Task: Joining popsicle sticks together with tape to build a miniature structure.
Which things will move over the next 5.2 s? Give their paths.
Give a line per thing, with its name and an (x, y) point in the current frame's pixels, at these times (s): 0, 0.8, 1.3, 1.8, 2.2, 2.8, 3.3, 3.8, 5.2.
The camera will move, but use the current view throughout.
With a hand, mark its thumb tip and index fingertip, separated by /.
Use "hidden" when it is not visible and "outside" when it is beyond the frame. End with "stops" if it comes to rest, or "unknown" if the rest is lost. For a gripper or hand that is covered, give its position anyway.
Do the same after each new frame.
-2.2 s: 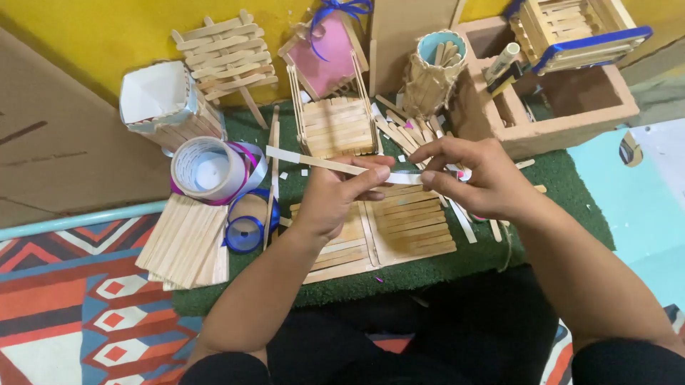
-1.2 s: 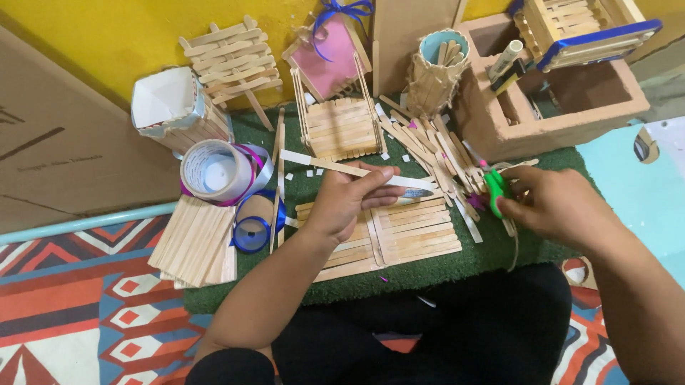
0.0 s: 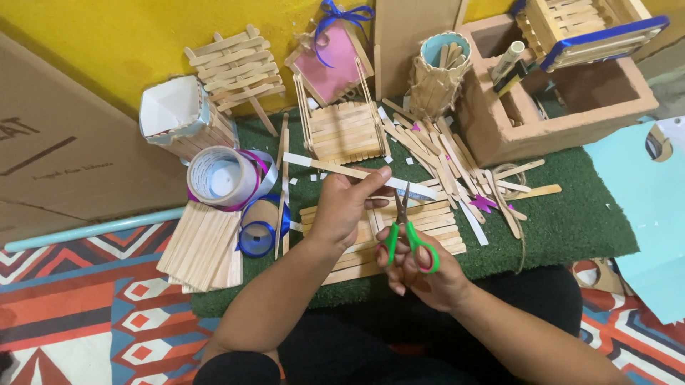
green-handled scissors: (405, 228) (402, 222) (404, 222) (405, 223) (422, 217) (432, 224) (503, 186) (498, 189) (498, 189)
thin tape roll: (415, 197) (415, 192) (415, 192) (413, 191) (405, 197) (401, 216) (401, 216) (399, 227) (512, 134)
left hand: (389, 174)/(384, 180) (385, 169)/(380, 177) (383, 168)/(380, 176) (384, 170)/(379, 177) (387, 171)/(380, 179) (382, 169)/(381, 167) (378, 172)/(383, 164) (379, 169)/(384, 163) (377, 170)/(380, 158)
right hand: (424, 249)/(382, 232) (410, 240)/(379, 220) (408, 238)/(383, 224) (407, 238)/(386, 231) (462, 223)/(390, 222) (465, 237)/(421, 241) (525, 209)/(527, 202) (417, 232)/(415, 222) (532, 146)/(530, 142)

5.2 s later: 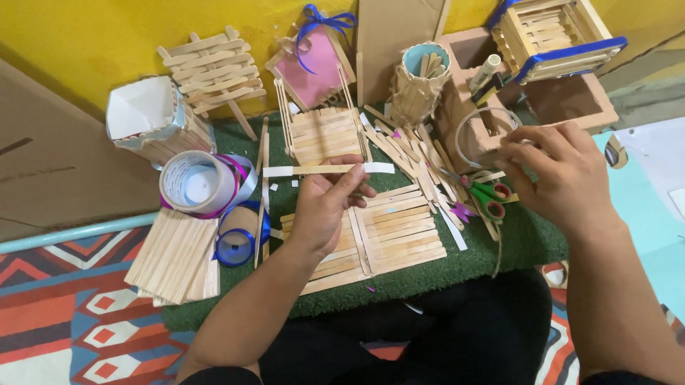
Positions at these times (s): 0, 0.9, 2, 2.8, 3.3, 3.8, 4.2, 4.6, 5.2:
popsicle stick with white tape ends: (326, 169) (313, 167) (307, 128) (316, 129) (316, 133) (315, 137) stops
left hand: (359, 173)/(363, 161) (349, 169)/(346, 161) (242, 136)/(248, 129) (279, 156)/(285, 136) (295, 164)/(295, 146) (297, 170)/(296, 155) (292, 169)/(294, 153) (271, 142)/(289, 154) (276, 144)/(290, 149)
right hand: (507, 150)/(506, 146) (359, 177)/(350, 158) (356, 131)/(351, 122) (367, 134)/(361, 124) (365, 136)/(355, 122) stops

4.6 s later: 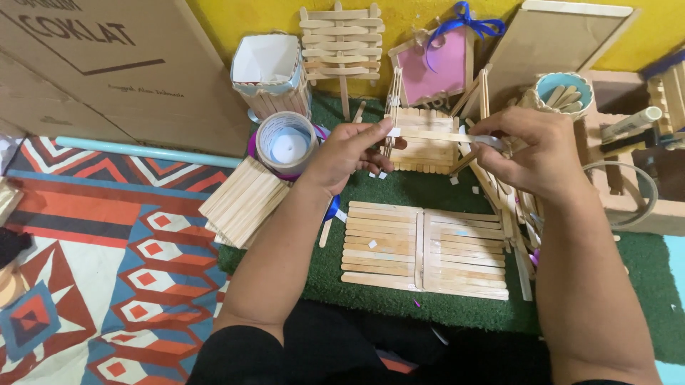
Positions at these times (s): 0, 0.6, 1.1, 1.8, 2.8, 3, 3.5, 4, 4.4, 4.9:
left hand: (386, 126)/(395, 143) (389, 130)/(397, 139) (381, 125)/(395, 136) (382, 121)/(396, 134) (384, 122)/(395, 138) (383, 121)/(395, 137) (382, 119)/(397, 138) (379, 120)/(389, 128) (395, 131)/(381, 126) (388, 140)/(380, 125)

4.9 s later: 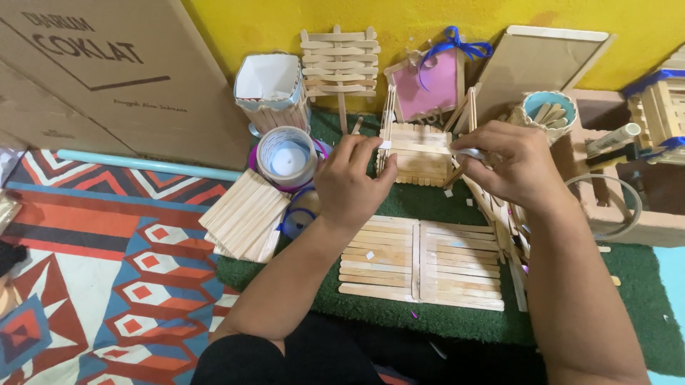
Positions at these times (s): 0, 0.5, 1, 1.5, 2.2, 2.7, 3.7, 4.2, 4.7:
left hand: (386, 153)/(378, 139) (383, 152)/(377, 143) (384, 152)/(380, 140) (383, 152)/(380, 144) (383, 153)/(378, 144) (386, 153)/(379, 144) (387, 139)/(382, 140) (385, 138)/(381, 147) (381, 136)/(381, 146)

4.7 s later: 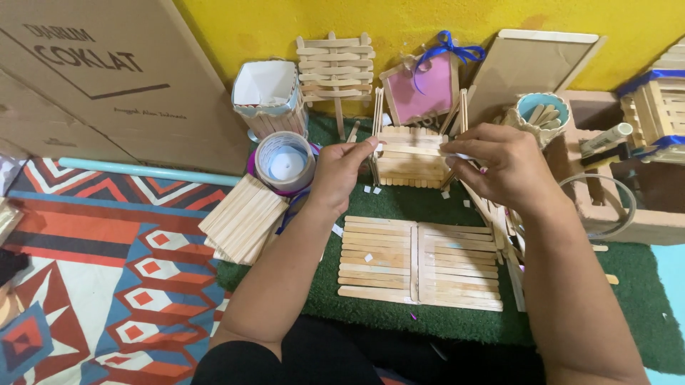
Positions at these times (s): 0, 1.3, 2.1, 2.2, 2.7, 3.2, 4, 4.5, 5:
popsicle stick with white tape ends: (411, 150) (423, 151) (428, 149) (429, 149) (424, 149) stops
left hand: (373, 139)/(374, 150) (384, 141)/(381, 143) (387, 141)/(385, 139) (389, 142)/(385, 140) (384, 144)/(382, 142) (385, 144)/(382, 143) (381, 142)/(380, 145) stops
right hand: (452, 160)/(447, 153) (396, 159)/(390, 162) (394, 156)/(395, 163) (393, 157)/(394, 165) (388, 154)/(382, 163) (393, 154)/(385, 160) (389, 165)/(386, 153) stops

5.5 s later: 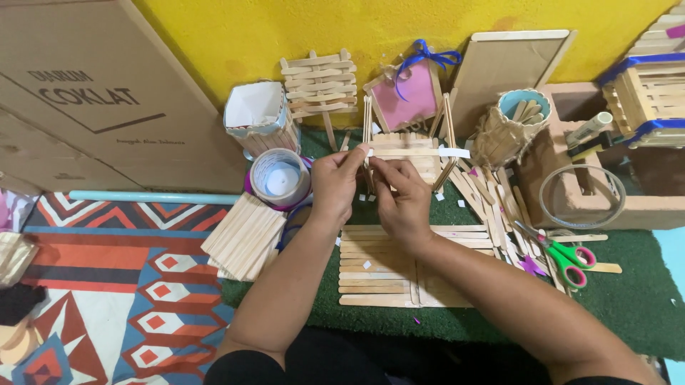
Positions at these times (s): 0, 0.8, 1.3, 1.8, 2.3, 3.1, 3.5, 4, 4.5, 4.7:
left hand: (367, 149)/(366, 153) (370, 147)/(368, 150) (351, 142)/(333, 130) (473, 182)/(443, 158) (459, 168)/(455, 162) (455, 168)/(453, 162) (456, 167)/(452, 160) (438, 150)/(449, 162) (446, 150)/(450, 164) (456, 157)/(455, 164)
right hand: (377, 175)/(371, 157) (397, 180)/(390, 167) (480, 153)/(472, 129) (468, 153)/(465, 143) (464, 150)/(462, 145) (461, 152)/(457, 151) (465, 151)/(457, 154) (464, 153)/(457, 152) (460, 156)/(459, 150) (461, 158)/(463, 148)

